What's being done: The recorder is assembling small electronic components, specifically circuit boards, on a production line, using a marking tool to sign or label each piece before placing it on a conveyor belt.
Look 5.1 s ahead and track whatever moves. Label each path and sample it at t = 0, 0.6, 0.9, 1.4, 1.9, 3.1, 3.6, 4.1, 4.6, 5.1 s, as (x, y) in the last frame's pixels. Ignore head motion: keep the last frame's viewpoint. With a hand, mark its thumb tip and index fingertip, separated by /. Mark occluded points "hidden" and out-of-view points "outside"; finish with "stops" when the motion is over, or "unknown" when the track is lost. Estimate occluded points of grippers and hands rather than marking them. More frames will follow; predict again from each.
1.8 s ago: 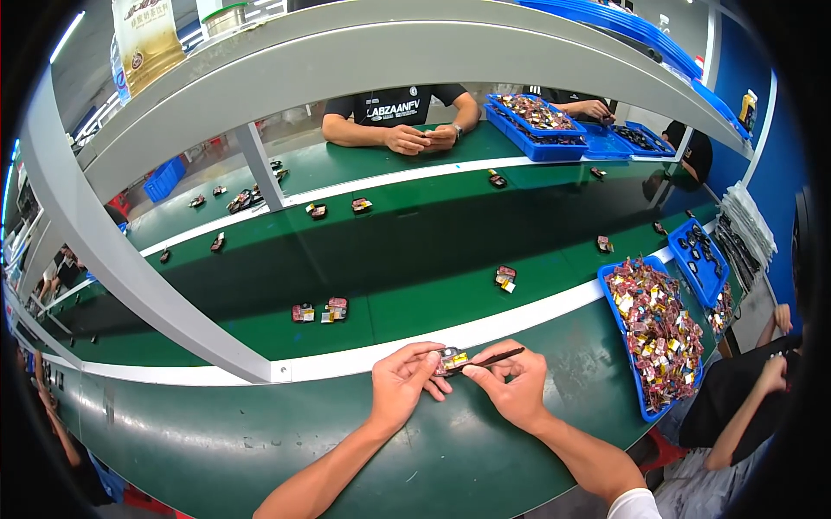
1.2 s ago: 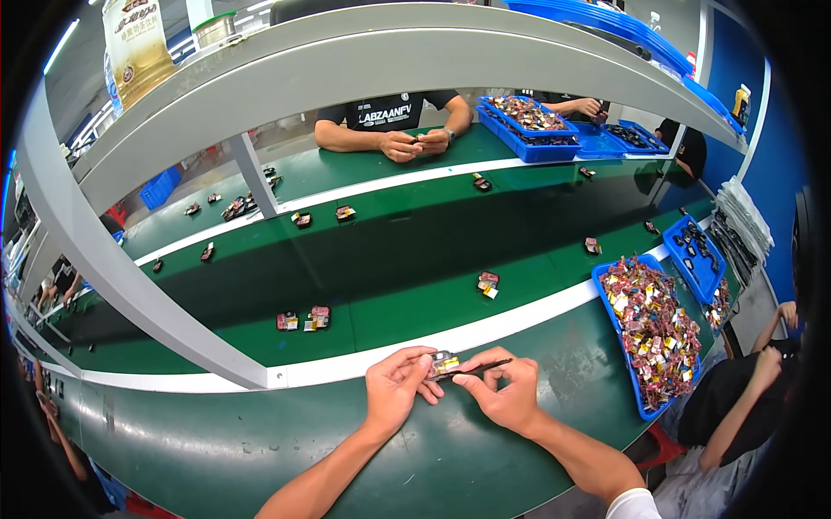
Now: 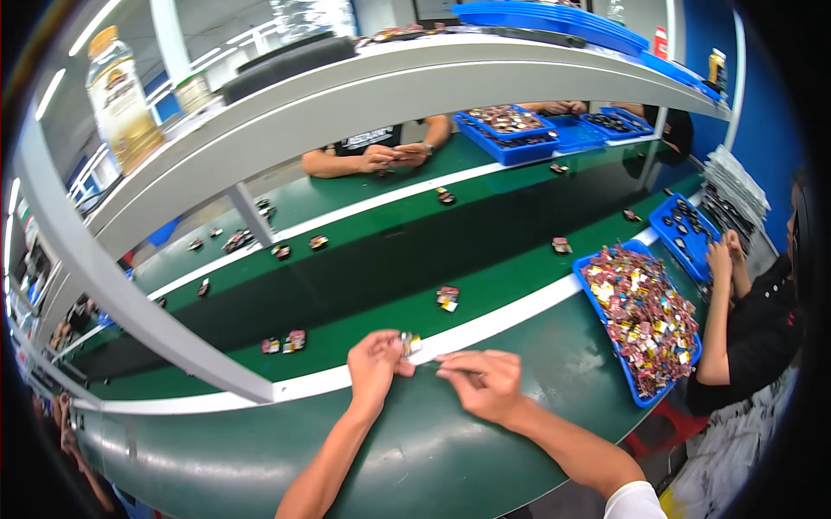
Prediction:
black tweezers: (454, 368) (454, 364) (453, 363) (450, 364) (487, 326) (488, 344) (489, 344) (490, 352) stops
small circuit board assembly with battery: (408, 345) (313, 338) stops
small circuit board assembly with battery: (295, 341) (288, 342) (284, 346) (309, 354) (441, 362) (420, 351) (429, 353) (436, 355) (442, 357) (448, 358)
left hand: (398, 342)/(401, 336) (287, 332)/(287, 328) (287, 340)/(284, 332) (298, 349)/(295, 342) (424, 359)/(422, 359) (438, 356)/(436, 351) (441, 357)/(443, 346) (439, 353)/(451, 348) (443, 353)/(453, 349) (446, 354)/(456, 350)
right hand: (447, 369)/(451, 367) (448, 365)/(451, 362) (445, 366)/(448, 362) (443, 368)/(446, 363) (473, 332)/(482, 328) (470, 355)/(476, 345) (473, 356)/(479, 345) (472, 361)/(478, 353) stops

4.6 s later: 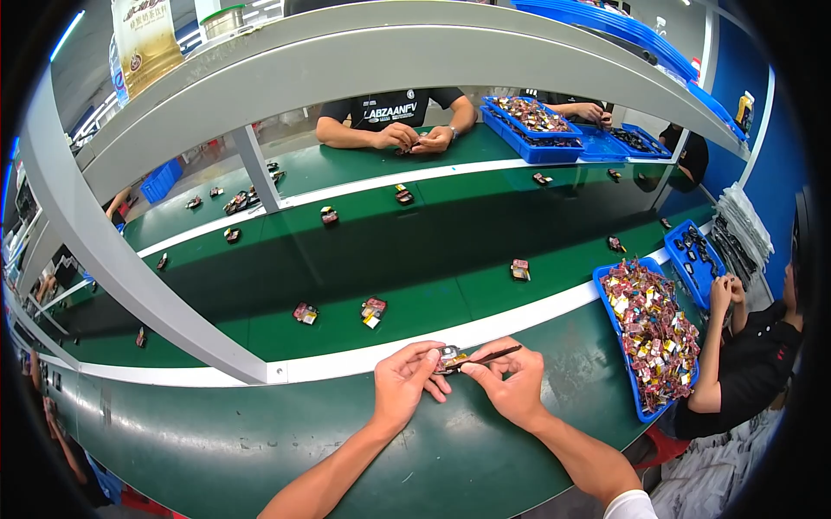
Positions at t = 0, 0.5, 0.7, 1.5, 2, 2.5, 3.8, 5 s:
black tweezers: (488, 357) (490, 357) (490, 360) (491, 370) (490, 369) (489, 375) (498, 348) (519, 335)
small circuit board assembly with battery: (449, 359) (452, 362) (455, 361) (458, 361) (463, 357) (463, 357) (385, 296) (385, 296)
small circuit board assembly with battery: (373, 311) (373, 311) (373, 311) (373, 311) (373, 311) (373, 311) (320, 328) (494, 354)
left hand: (435, 351)/(445, 347) (438, 352)/(449, 349) (440, 353)/(450, 350) (446, 354)/(455, 348) (454, 355)/(458, 345) (454, 354)/(456, 345) (311, 321)/(313, 314) (458, 351)/(459, 341)
right hand: (468, 364)/(476, 357) (471, 364)/(479, 357) (470, 367)/(479, 360) (475, 372)/(483, 370) (479, 371)/(484, 370) (477, 371)/(479, 374) (487, 352)/(493, 346) (502, 342)/(511, 331)

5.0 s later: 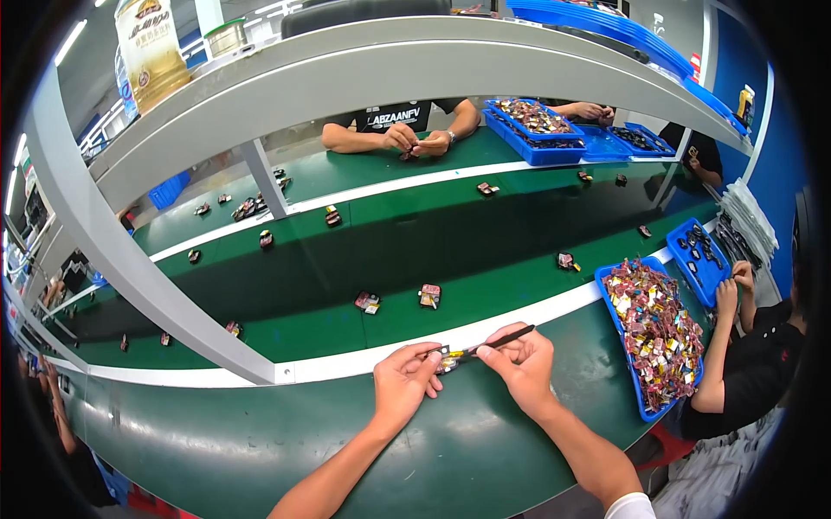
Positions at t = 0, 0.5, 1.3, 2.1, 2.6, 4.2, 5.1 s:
black tweezers: (499, 341) (483, 352) (490, 347) (492, 352) (491, 357) (478, 364) (481, 367)
right hand: (481, 347)/(490, 336) (469, 362)/(476, 352) (474, 358)/(480, 349) (475, 361)/(482, 352) (473, 364)/(481, 359) (465, 368)/(474, 368) (469, 369)/(475, 366)

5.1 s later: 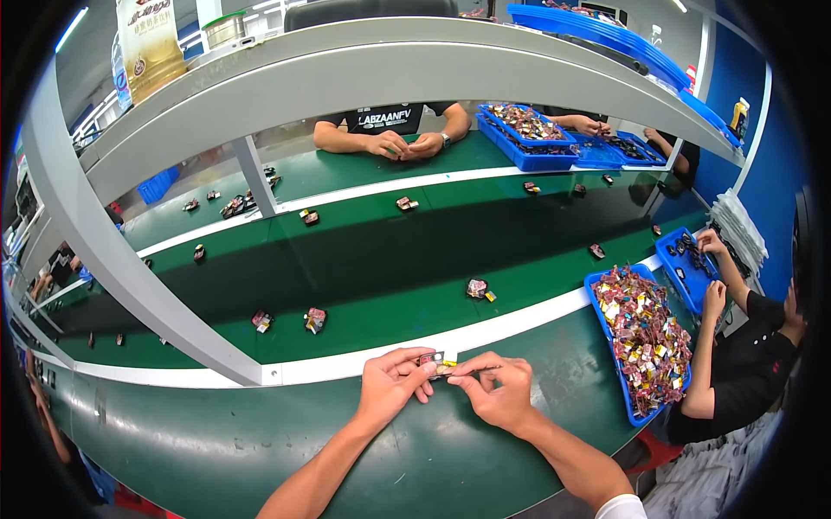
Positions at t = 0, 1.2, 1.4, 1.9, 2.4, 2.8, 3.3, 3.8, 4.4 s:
black tweezers: (467, 374) (470, 356) (471, 357) (469, 361) (469, 360) (466, 350) (484, 333) (477, 362) (480, 358)
small circuit board assembly with battery: (440, 363) (424, 311) stops
small circuit board assembly with battery: (314, 319) (314, 319) (316, 331) (312, 336) (312, 342) (558, 347) (547, 359) (437, 361) (432, 363)
left hand: (431, 365)/(435, 354) (288, 303)/(293, 299) (285, 317)/(291, 310) (280, 321)/(284, 314) (274, 317)/(272, 314) (362, 339)/(373, 330) (408, 361)/(410, 358) (423, 367)/(423, 356) (428, 368)/(428, 354)
right hand: (455, 376)/(461, 373) (461, 359)/(466, 352) (460, 360)/(465, 353) (458, 362)/(464, 357) (457, 363)/(463, 356) (455, 353)/(463, 343) (470, 336)/(475, 330) (463, 368)/(471, 359) (466, 365)/(474, 356)

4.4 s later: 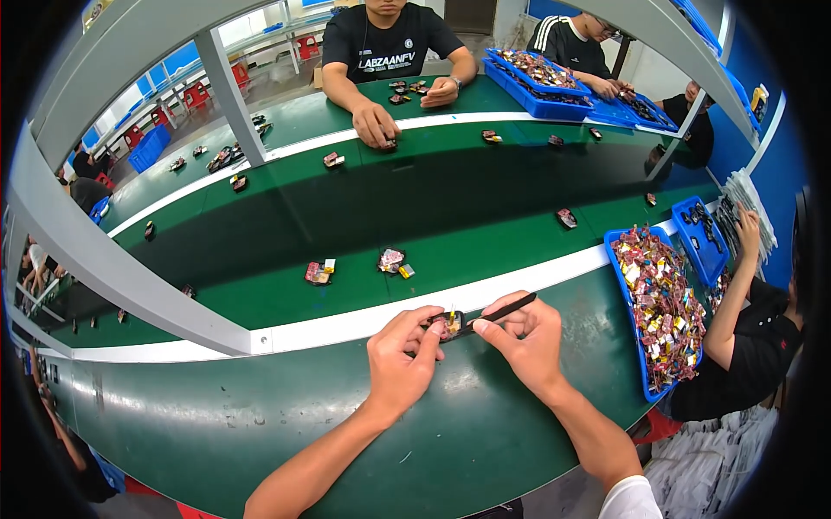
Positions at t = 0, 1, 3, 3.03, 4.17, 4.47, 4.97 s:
small circuit board assembly with battery: (447, 324) (448, 323) (432, 267) (432, 258) (386, 260) stops
small circuit board assembly with battery: (393, 262) (393, 262) (393, 262) (393, 262) (351, 301) (437, 327) (438, 330)
left hand: (438, 325)/(439, 309) (435, 319)/(441, 309) (424, 268)/(424, 266) (424, 257)/(422, 255) (340, 291)/(339, 286) (421, 317)/(422, 315) (426, 322)/(426, 318)

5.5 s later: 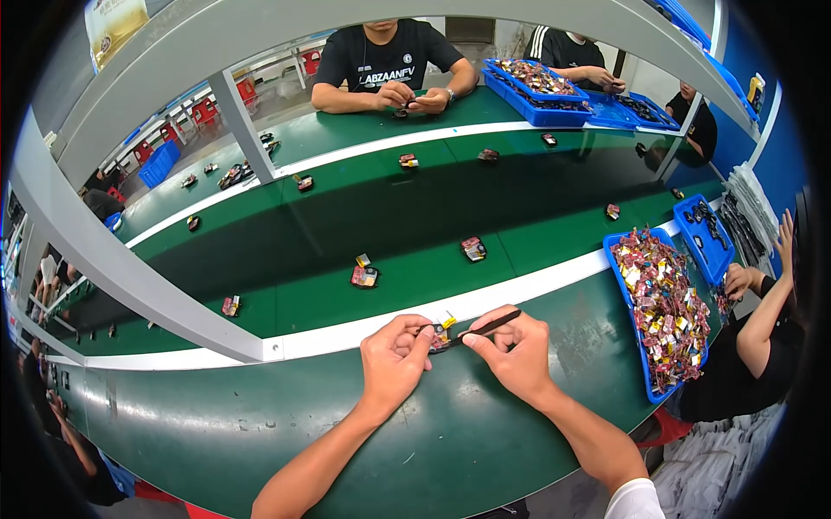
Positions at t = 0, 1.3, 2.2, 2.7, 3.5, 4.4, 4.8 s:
black tweezers: (483, 327) (486, 327) (486, 332) (484, 332) (470, 363) (503, 318) (491, 324)
small circuit board assembly with battery: (439, 337) (444, 329) (443, 330) (443, 333) (442, 338) (437, 263) (437, 263)
left hand: (430, 332)/(430, 326) (426, 327)/(435, 315) (427, 329)/(436, 315) (426, 328)/(436, 321) (434, 334)/(439, 325) (369, 234)/(356, 234) (260, 278)/(254, 264)
right hand: (470, 334)/(477, 326) (470, 335)/(478, 322) (468, 338)/(476, 330) (467, 339)/(476, 331) (461, 357)/(461, 358) (488, 319)/(495, 312) (476, 326)/(482, 316)

